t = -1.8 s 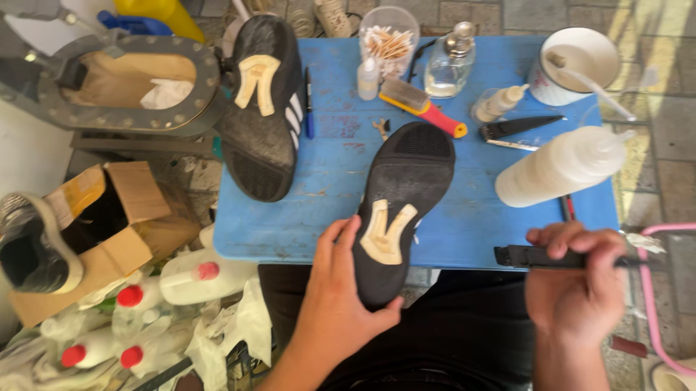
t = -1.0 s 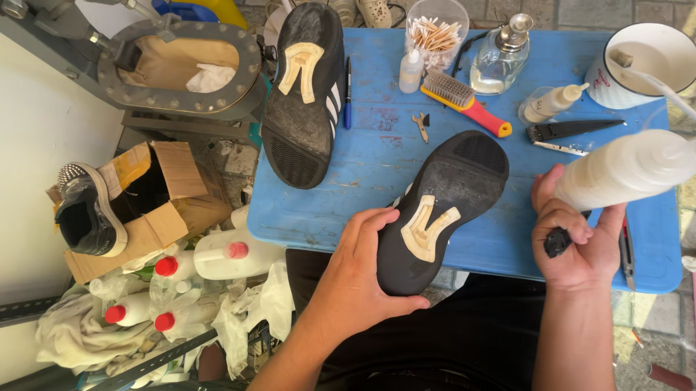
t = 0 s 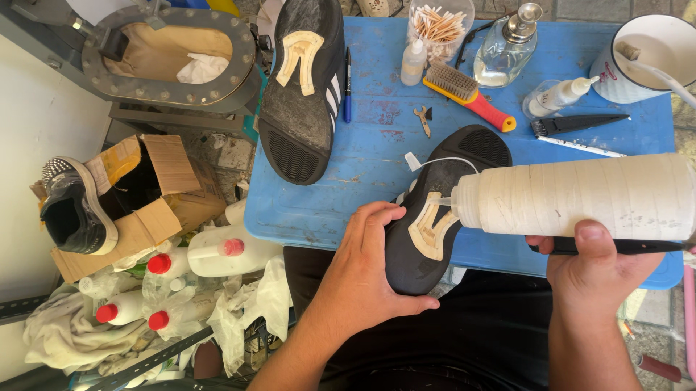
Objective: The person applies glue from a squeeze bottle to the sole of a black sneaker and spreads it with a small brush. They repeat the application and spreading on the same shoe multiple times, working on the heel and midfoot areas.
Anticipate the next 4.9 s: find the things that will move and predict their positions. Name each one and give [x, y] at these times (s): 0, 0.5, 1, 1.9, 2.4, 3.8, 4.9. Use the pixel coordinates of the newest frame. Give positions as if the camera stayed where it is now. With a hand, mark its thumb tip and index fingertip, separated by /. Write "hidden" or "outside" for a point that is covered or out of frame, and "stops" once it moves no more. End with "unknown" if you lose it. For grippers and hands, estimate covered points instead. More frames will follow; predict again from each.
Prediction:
black sneaker with white stripes: [442, 209] [441, 209] [443, 206] [443, 205] [447, 205] [463, 209] [466, 205]
large white glue squeeze bottle: [574, 198] [573, 198] [570, 200] [555, 215] [561, 221] [632, 188] [632, 188]
black glue brush with tapered handle: [609, 245] [608, 247] [608, 251] [595, 262] [602, 260] [528, 271] [506, 259]
left hand: [434, 306]/[399, 208] [435, 307]/[397, 209] [437, 305]/[401, 207] [436, 306]/[401, 209] [437, 304]/[398, 208] [452, 298]/[415, 209] [479, 294]/[425, 222]
right hand: [588, 220]/[598, 200] [583, 218]/[595, 195] [579, 223]/[593, 200] [566, 239]/[580, 215] [585, 238]/[579, 215] [575, 227]/[536, 218] [489, 245]/[494, 240]

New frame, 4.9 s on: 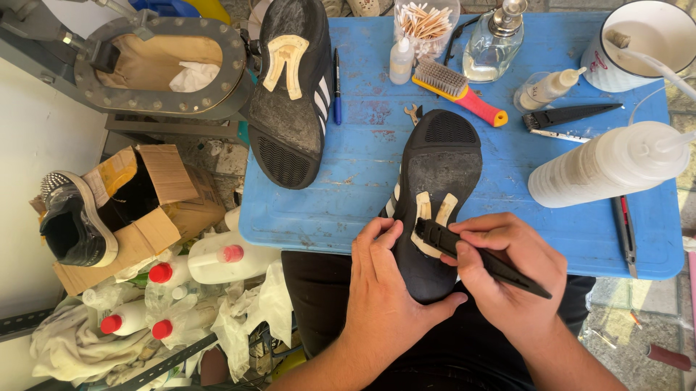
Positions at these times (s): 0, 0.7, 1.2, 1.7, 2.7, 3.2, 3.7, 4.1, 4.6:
large white glue squeeze bottle: [607, 165] [607, 165] [607, 165] [607, 165] [607, 165] [607, 165] [607, 165] [607, 165] [584, 190]
black glue brush with tapered handle: [482, 258] [482, 244] [488, 258] [504, 268] [513, 321] [545, 271] [602, 264] [567, 268] [545, 243]
left hand: [460, 297]/[394, 225] [461, 300]/[396, 226] [460, 300]/[395, 226] [459, 301]/[394, 224] [479, 318]/[409, 229] [459, 308]/[400, 219] [475, 298]/[407, 221] [419, 233]/[409, 218] [419, 196]/[418, 177]
right hand: [462, 245]/[467, 238] [462, 230]/[468, 223] [467, 253]/[466, 241] [478, 277]/[471, 257] [497, 334]/[491, 299] [530, 261]/[528, 252] [629, 249]/[599, 248] [661, 230]/[548, 206] [619, 186]/[580, 166]

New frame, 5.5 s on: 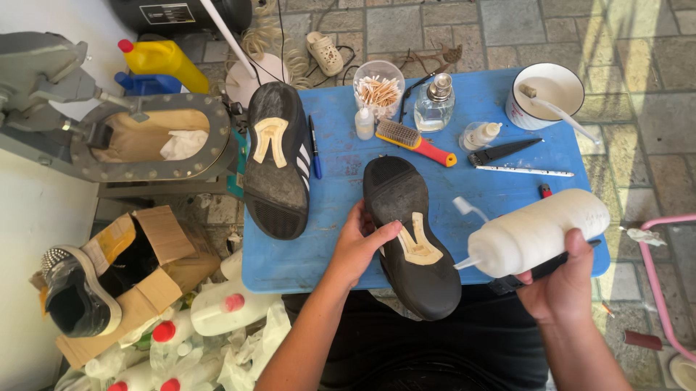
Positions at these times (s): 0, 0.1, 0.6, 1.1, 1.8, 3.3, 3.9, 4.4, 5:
black sneaker with white stripes: [409, 234] [400, 229] [379, 192] [381, 192] [381, 191] [384, 194] stops
large white glue squeeze bottle: [538, 232] [532, 223] [527, 212] [501, 197] [496, 194] [489, 194] [492, 201] [494, 206] [504, 216]
black glue brush with tapered handle: [538, 269] [532, 264] [528, 251] [515, 232] [511, 230] [505, 228] [510, 235] [512, 239] [522, 250]
left hand: [395, 227]/[379, 198] [384, 222]/[372, 191] [374, 203]/[342, 163] [378, 210]/[342, 166] [383, 207]/[333, 162] [385, 209]/[355, 181] stops
right hand: [584, 231]/[540, 219] [582, 213]/[537, 210] [560, 221]/[526, 208] [513, 211]/[504, 191] [504, 209]/[499, 193] [496, 204]/[490, 193] [500, 212]/[495, 200] [503, 216]/[496, 206] [514, 227]/[508, 210]

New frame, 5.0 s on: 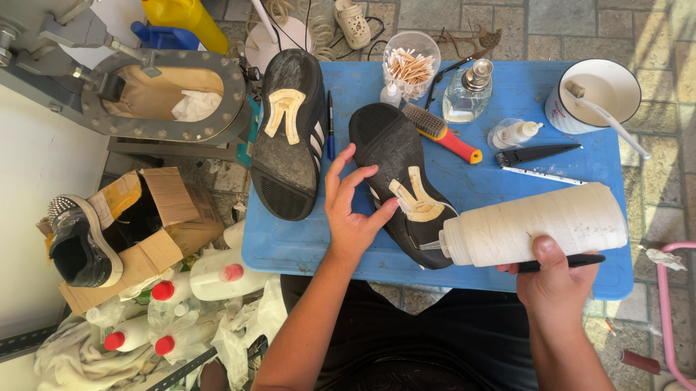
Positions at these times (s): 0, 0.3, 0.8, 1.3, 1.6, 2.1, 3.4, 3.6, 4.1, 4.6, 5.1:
black sneaker with white stripes: [402, 186] [403, 187] [405, 186] [404, 187] [403, 187] [403, 185] [415, 189] stops
large white glue squeeze bottle: [534, 225] [538, 230] [551, 238] [553, 230] [532, 222] [569, 200] stops
black glue brush with tapered handle: [548, 264] [553, 269] [565, 276] [543, 269] [519, 267] [532, 256] [505, 232] [499, 241] [498, 236] [501, 244] [510, 250]
left hand: [397, 199]/[373, 168] [400, 200]/[373, 170] [401, 200]/[374, 170] [396, 198]/[371, 171] [389, 196]/[370, 173] [385, 179]/[337, 147] [427, 208]/[390, 154] stops
right hand: [544, 238]/[538, 217] [550, 240]/[544, 221] [562, 250]/[556, 233] [597, 230]/[553, 219] [590, 218]/[533, 205] [599, 213]/[508, 206] [482, 239]/[491, 223] [476, 245]/[484, 232] [474, 241]/[483, 226] [480, 250]/[482, 237] [487, 251]/[487, 240]

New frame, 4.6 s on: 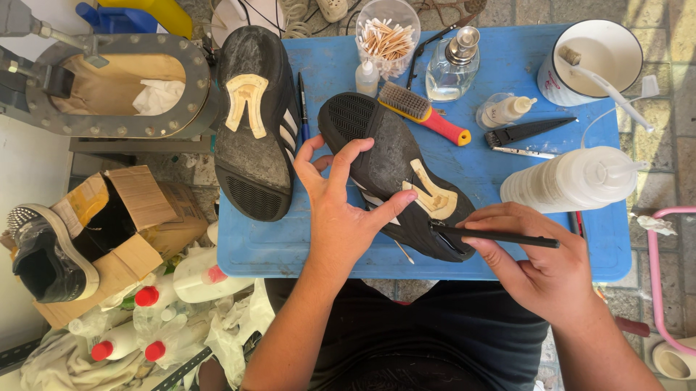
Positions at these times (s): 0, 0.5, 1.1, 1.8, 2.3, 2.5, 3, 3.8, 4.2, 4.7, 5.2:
black sneaker with white stripes: [397, 177] [398, 179] [393, 215] [399, 216] stops
black glue brush with tapered handle: [495, 236] [505, 241] [512, 222] [502, 249] [505, 256] [503, 265] [518, 269] [513, 260] [526, 253] [513, 269] [518, 269]
left hand: [413, 197]/[366, 142] [413, 198]/[369, 142] [401, 203]/[368, 153] [414, 210]/[380, 157] stops
right hand: [471, 243]/[473, 229] [480, 243]/[479, 231] [494, 234]/[498, 217] [477, 257]/[483, 245] [475, 262]/[481, 247] [476, 271]/[479, 256] [485, 274]/[492, 259] [485, 269]/[491, 252] [500, 264]/[506, 252] [482, 273]/[488, 258] [489, 276]/[495, 263]

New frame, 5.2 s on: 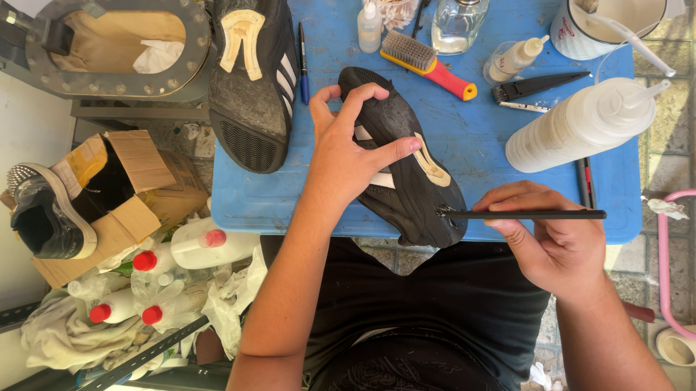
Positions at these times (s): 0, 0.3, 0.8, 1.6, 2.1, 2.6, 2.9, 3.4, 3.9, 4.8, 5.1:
black sneaker with white stripes: [402, 161] [402, 160] [401, 159] [404, 159] [406, 159] [405, 157] [404, 155] [408, 154] [408, 150] [405, 146] [404, 145]
black glue brush with tapered handle: [522, 214] [524, 219] [528, 224] [541, 215] [532, 235] [534, 224] [553, 212] [552, 215] [552, 216] [553, 209] [555, 221]
left hand: [419, 146]/[383, 93] [419, 146]/[382, 94] [419, 146]/[382, 93] [416, 146]/[390, 116] [410, 190]/[404, 137] [430, 243]/[414, 153] [417, 244]/[404, 139] [417, 239]/[411, 135] [416, 238]/[411, 125] [414, 233]/[404, 117] [413, 232]/[400, 114]
right hand: [490, 223]/[498, 208] [493, 228]/[498, 214] [502, 231]/[506, 219] [518, 220]/[526, 214] [518, 238]/[522, 234] [525, 224]/[523, 219] [532, 217]/[539, 210] [512, 219]/[529, 204] [510, 221]/[529, 204] [511, 213]/[528, 199] [517, 221]/[531, 211]

